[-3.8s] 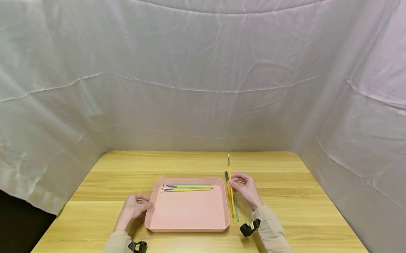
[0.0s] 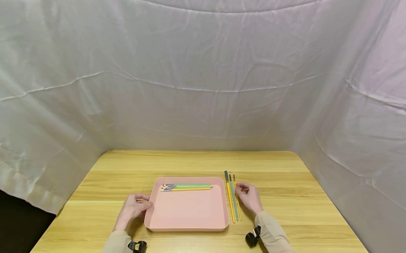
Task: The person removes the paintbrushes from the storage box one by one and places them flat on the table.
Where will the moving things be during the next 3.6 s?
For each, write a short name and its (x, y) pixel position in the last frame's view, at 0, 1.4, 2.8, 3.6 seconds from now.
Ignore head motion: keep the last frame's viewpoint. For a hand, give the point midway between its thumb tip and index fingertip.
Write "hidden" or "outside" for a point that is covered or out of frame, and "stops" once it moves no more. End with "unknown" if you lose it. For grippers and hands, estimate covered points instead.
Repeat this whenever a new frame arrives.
right hand: (237, 188) (211, 184) (186, 189) (187, 190)

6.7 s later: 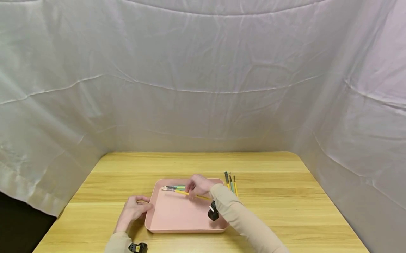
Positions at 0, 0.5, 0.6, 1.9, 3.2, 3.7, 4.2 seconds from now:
yellow flat paintbrush: (188, 194) (191, 191) (192, 191) (202, 187) (220, 186) (230, 185) (238, 191)
right hand: (189, 196) (191, 192) (191, 191) (201, 186) (220, 184) (230, 182) (238, 186)

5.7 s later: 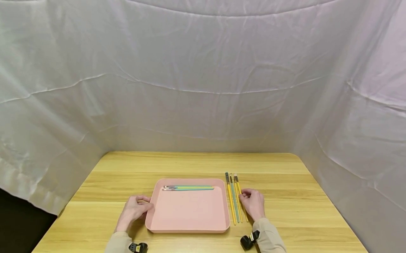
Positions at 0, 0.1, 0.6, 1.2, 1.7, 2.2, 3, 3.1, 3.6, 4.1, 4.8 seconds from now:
right hand: (242, 193) (242, 193) (242, 193) (242, 193) (242, 192) (235, 185) (217, 184) (214, 185) (202, 185) (189, 188) (181, 190)

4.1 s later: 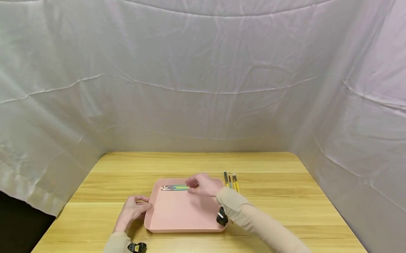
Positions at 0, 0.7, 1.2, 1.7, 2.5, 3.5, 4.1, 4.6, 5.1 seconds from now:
right hand: (188, 188) (180, 190) (181, 190) (182, 190) (184, 193) (186, 193) (186, 193) (188, 191) (189, 189)

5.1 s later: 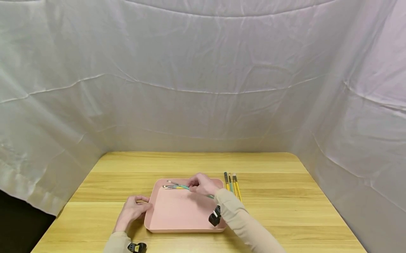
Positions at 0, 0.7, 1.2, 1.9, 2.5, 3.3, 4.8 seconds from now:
teal paintbrush: (193, 190) (202, 188) (209, 185) (227, 186) (240, 193) (245, 197) (243, 198)
right hand: (189, 189) (196, 185) (206, 180) (225, 179) (239, 183) (244, 188) (243, 190)

